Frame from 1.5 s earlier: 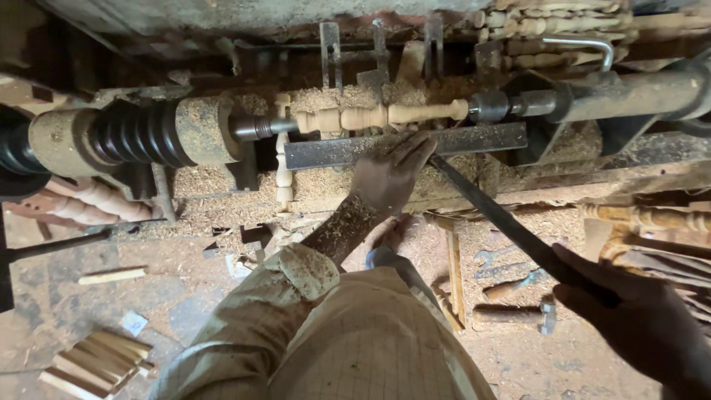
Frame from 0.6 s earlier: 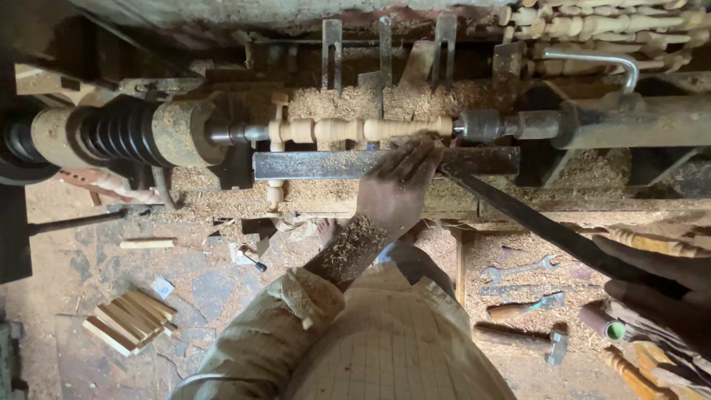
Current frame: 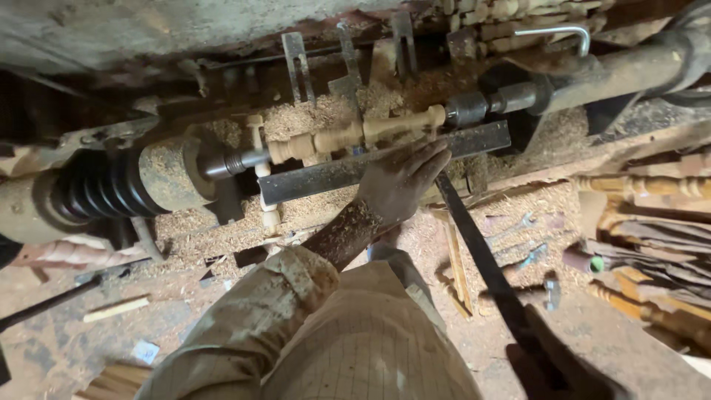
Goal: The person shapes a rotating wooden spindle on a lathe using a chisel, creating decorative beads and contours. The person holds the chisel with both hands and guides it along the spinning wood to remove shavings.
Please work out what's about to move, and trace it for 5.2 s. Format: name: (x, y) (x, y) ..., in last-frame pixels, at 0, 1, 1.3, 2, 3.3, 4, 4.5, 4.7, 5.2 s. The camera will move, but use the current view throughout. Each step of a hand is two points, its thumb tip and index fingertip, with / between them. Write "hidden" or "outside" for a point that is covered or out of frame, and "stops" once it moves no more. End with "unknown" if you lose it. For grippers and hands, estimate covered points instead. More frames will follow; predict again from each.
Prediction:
long dark pointed chisel: (480, 253) (503, 243) (515, 233) (453, 267) (517, 245) (445, 266) (448, 263) (452, 257) (475, 256)
left hand: (434, 164)/(445, 152) (426, 165)/(434, 157) (440, 162)/(444, 152) (448, 167)/(459, 152) (445, 163)/(450, 155) (445, 159)/(459, 151) (454, 163)/(466, 150) (452, 159)/(462, 145) (451, 149)/(460, 142)
right hand: (518, 349)/(540, 314) (557, 326)/(562, 277) (572, 319)/(580, 273) (453, 359)/(485, 330) (564, 326)/(575, 285) (437, 353)/(473, 326) (440, 355)/(473, 319) (447, 350)/(481, 317) (482, 347)/(509, 307)

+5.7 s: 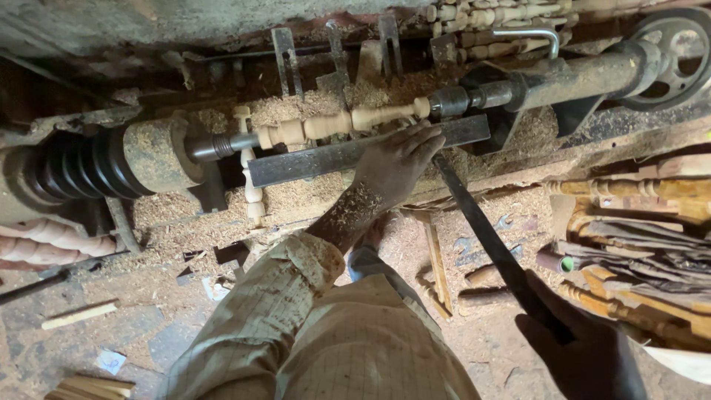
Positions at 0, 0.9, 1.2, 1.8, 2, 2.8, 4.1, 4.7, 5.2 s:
long dark pointed chisel: (487, 233) (496, 193) (459, 220) (386, 140) (379, 122) stops
wide chisel with blue collar: (339, 136) (339, 136) (339, 136) (339, 136) (339, 136) (318, 246) outside (47, 135) (237, 110)
left hand: (430, 148)/(442, 138) (388, 168)/(405, 129) (344, 234)/(321, 217) (321, 311)/(309, 297) (306, 316)/(297, 303) (256, 282)/(248, 263) (320, 194)/(324, 182) (326, 189)/(332, 175) (348, 199)/(348, 180)
right hand: (520, 321)/(534, 278) (560, 241)/(552, 204) (519, 261)/(513, 233) (390, 197)/(399, 162) (366, 205)/(373, 170) (392, 273)/(391, 272) (332, 298)/(329, 258) (381, 268)/(383, 240) (441, 238)/(426, 193)

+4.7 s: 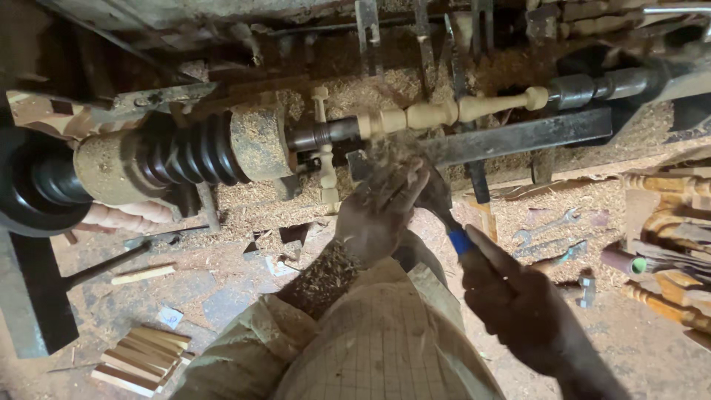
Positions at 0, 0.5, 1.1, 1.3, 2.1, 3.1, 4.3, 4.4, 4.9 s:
wide chisel with blue collar: (451, 227) (496, 196) (423, 234) (412, 233) (466, 220) (475, 233) (388, 226) (381, 224) (447, 230)
left hand: (413, 182)/(425, 169) (435, 193)/(438, 173) (412, 205)/(413, 173) (406, 216)/(408, 169) (420, 177)/(423, 165) (442, 210)/(441, 180) (391, 197)/(416, 172) (388, 203)/(411, 168) (426, 190)/(444, 171)
right hand: (469, 268)/(466, 236) (533, 240)/(514, 189) (433, 314)/(444, 235) (416, 319)/(438, 241) (502, 289)/(481, 231) (472, 289)/(478, 241) (350, 286)/(415, 224) (337, 283)/(411, 220) (455, 316)/(459, 220)

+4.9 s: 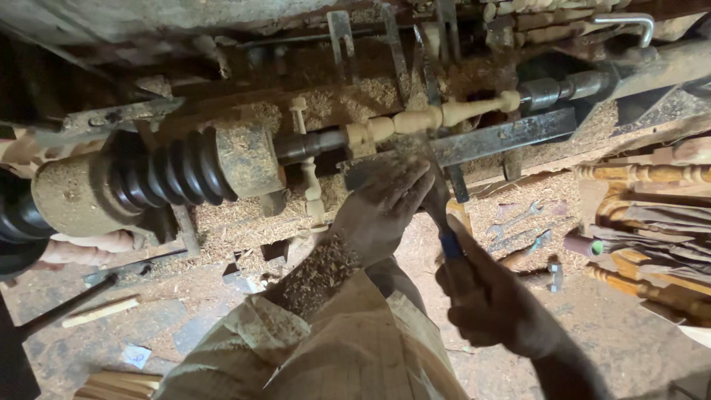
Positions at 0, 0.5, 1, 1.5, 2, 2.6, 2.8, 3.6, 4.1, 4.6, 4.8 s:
wide chisel with blue collar: (444, 231) (448, 230) (449, 226) (479, 220) (501, 194) (522, 163) (501, 156) (487, 216) (455, 223) (424, 213) (441, 217)
left hand: (412, 194)/(429, 174) (416, 202)/(423, 173) (425, 211)/(427, 172) (451, 205)/(452, 171) (452, 175)/(451, 159) (478, 171)/(466, 142) (452, 147)/(447, 134) (454, 177)/(468, 161) (441, 181)/(454, 160) (422, 175)/(433, 162) (436, 170)/(444, 160)
right hand: (457, 315)/(450, 221) (463, 286)/(450, 214) (467, 302)/(451, 219) (504, 271)/(491, 225) (546, 238)/(513, 187) (586, 185)/(540, 155) (566, 175)/(540, 154) (503, 271)/(504, 225) (452, 283)/(471, 234) (388, 276)/(439, 210) (413, 279)/(453, 219)

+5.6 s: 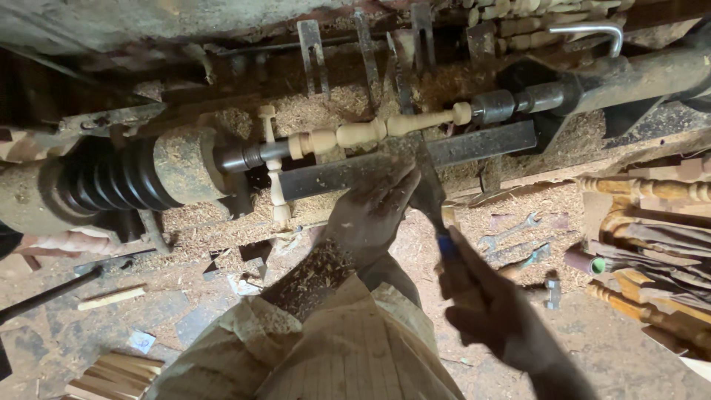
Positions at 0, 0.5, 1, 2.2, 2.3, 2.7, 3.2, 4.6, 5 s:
wide chisel with blue collar: (441, 233) (382, 244) (471, 292) (498, 189) (505, 178) (504, 178) (457, 247) (337, 100) (337, 100)
long flat round-tipped chisel: (377, 102) (377, 102) (377, 102) (377, 102) (377, 102) (377, 102) (377, 102) (420, 283) (393, 339)
left hand: (407, 193)/(417, 174) (394, 188)/(408, 171) (354, 133)/(360, 110) (400, 202)/(397, 177) (388, 186)/(399, 169) (408, 186)/(397, 161) (344, 250)/(338, 224) (345, 257)/(340, 233) (343, 276)/(354, 270)
right hand: (450, 311)/(455, 231) (363, 311)/(406, 242) (458, 358)/(457, 312) (507, 248)/(481, 203) (517, 237)/(486, 191) (525, 224)/(491, 182) (477, 282)/(456, 254) (440, 379)/(434, 377) (442, 377)/(442, 378)

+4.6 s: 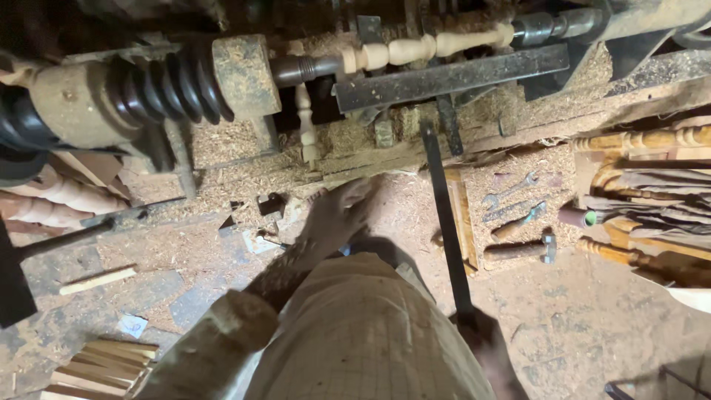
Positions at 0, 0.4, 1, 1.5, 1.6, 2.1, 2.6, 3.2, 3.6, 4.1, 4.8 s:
long flat round-tipped chisel: (446, 222) (433, 261) (465, 285) (461, 257) (452, 230) (418, 220) (407, 215) (405, 209) (420, 210) (486, 219) (424, 213)
left hand: (372, 200)/(364, 179) (387, 202)/(395, 197) (415, 258)/(431, 254) (412, 122)/(421, 133) (411, 113)/(414, 124) (402, 122)/(437, 111) (414, 122)/(434, 104) (418, 120)/(435, 103) (416, 120)/(439, 99) (427, 117)/(441, 104) (427, 117)/(441, 98)
right hand: (460, 322)/(453, 321) (458, 323)/(458, 325) (466, 292)/(462, 283) (475, 344)/(485, 316) (462, 342)/(473, 308) (405, 336)/(429, 298) (389, 335)/(419, 293) (390, 336)/(412, 301) (417, 348)/(438, 310) (524, 354)/(526, 311) (428, 348)/(447, 314)

